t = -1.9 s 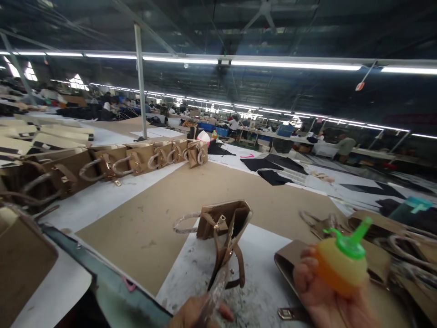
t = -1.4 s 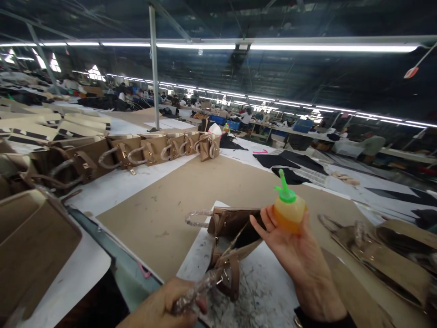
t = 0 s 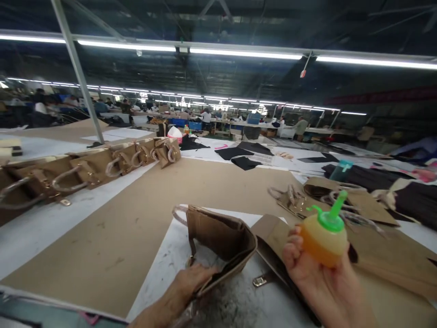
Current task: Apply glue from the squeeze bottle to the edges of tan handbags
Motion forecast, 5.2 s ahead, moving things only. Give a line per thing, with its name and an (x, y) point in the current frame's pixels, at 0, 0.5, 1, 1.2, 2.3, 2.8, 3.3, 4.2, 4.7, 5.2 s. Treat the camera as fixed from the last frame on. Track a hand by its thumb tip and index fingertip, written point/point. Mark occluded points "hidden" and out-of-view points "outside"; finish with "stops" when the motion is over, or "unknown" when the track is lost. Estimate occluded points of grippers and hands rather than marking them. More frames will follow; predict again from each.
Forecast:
tan handbag with wrapped handles: (220, 246) (218, 254) (218, 258) (217, 255) (204, 245) (205, 249) (207, 247) (214, 243) (191, 253) (181, 259)
glue squeeze bottle with green nozzle: (324, 239) (265, 206) (262, 205) (260, 202) (245, 197) (243, 197) (241, 210) (246, 217) (245, 249) (283, 230)
left hand: (212, 284)/(220, 278) (188, 270)/(200, 263) (232, 258)/(228, 251) (237, 254)/(232, 249) (146, 245)/(146, 252) unknown
right hand: (342, 236)/(307, 222) (278, 205)/(258, 200) (275, 198)/(256, 198) (272, 196)/(253, 196) (252, 194)/(242, 191) (248, 194)/(239, 191) (250, 201)/(239, 200) (252, 203)/(243, 206) (257, 237)/(235, 241) (282, 234)/(290, 214)

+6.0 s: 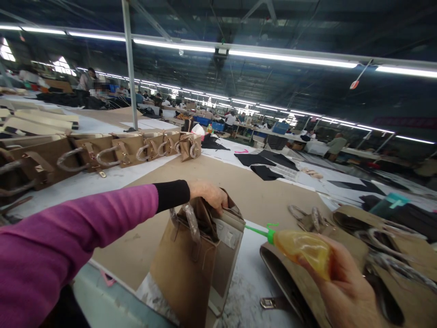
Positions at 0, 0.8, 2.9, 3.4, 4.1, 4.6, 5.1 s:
tan handbag with wrapped handles: (198, 260) (199, 260) (204, 255) (196, 247) (183, 234) (178, 251) (175, 257)
glue squeeze bottle with green nozzle: (300, 249) (302, 248) (275, 326) (275, 285) (245, 260) (246, 272) (242, 285)
right hand: (303, 256)/(310, 239) (299, 257)/(309, 240) outside/(280, 307) (280, 286)/(277, 276) (245, 259)/(251, 254) (245, 269)/(250, 262) (244, 283)/(247, 274)

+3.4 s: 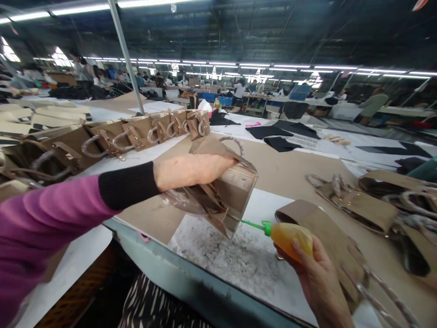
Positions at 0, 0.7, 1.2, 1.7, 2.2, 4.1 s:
tan handbag with wrapped handles: (212, 210) (199, 200) (197, 214) stops
glue squeeze bottle with green nozzle: (290, 239) (260, 220) (262, 230) (258, 240) (254, 256) (254, 270)
right hand: (295, 239)/(292, 232) (260, 220)/(266, 216) (260, 228)/(265, 223) (259, 238)/(262, 232) (255, 254)/(256, 245) (253, 271)/(261, 260)

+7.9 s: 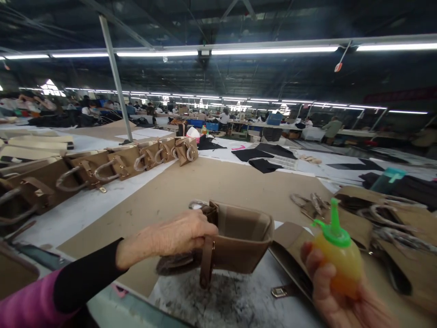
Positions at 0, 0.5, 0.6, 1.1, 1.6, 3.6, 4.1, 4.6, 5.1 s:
tan handbag with wrapped handles: (234, 239) (222, 240) (222, 240) (223, 238) (224, 236) (196, 252) (191, 261) stops
glue squeeze bottle with green nozzle: (337, 261) (274, 205) (273, 207) (266, 203) (269, 204) (288, 243) (278, 234) stops
left hand: (206, 244)/(204, 250) (211, 223)/(205, 228) (212, 221)/(204, 224) (222, 212)/(205, 208) (224, 214)/(214, 210) (219, 223)/(217, 215) (217, 230)/(220, 226) stops
right hand: (337, 273)/(319, 244) (279, 204)/(265, 197) (279, 205)/(265, 198) (274, 204)/(260, 196) (274, 203)/(263, 197) (289, 246)/(295, 231) (278, 237)/(285, 223) unknown

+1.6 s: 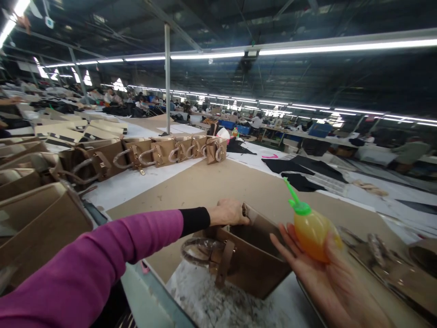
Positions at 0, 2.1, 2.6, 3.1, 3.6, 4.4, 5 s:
tan handbag with wrapped handles: (249, 251) (217, 257) (212, 265) stops
glue squeeze bottle with green nozzle: (315, 233) (340, 294) (327, 277) (326, 279) (325, 281) (311, 308) outside
left hand: (251, 226)/(240, 219) (244, 234)/(243, 225) (242, 242)/(246, 239) stops
right hand: (323, 235)/(308, 223) (344, 300)/(351, 281) (330, 282)/(337, 266) unknown

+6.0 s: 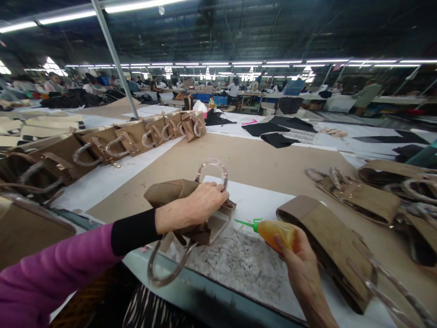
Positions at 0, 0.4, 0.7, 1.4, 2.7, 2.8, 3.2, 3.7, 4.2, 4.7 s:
tan handbag with wrapped handles: (195, 211) (192, 211) (192, 212) (190, 218) stops
glue squeeze bottle with green nozzle: (276, 234) (262, 215) (262, 218) (263, 227) (256, 251) (257, 256) (262, 260) (261, 267) (257, 269) (259, 252)
left hand: (216, 201)/(221, 201) (217, 205)/(219, 204) (216, 206)/(218, 205) (211, 216)/(215, 214) (211, 215)/(215, 214) (211, 215)/(215, 215) (210, 214)/(215, 215) (210, 215)/(215, 215) (211, 214)/(215, 215) (211, 220)/(216, 215)
right hand: (276, 232)/(281, 224) (261, 215)/(267, 209) (259, 217)/(265, 211) (264, 225)/(268, 220) (257, 254)/(263, 241) (256, 259)/(261, 245) (264, 259)/(266, 247) (264, 262)/(264, 251) (258, 267)/(261, 254) (258, 254)/(265, 243)

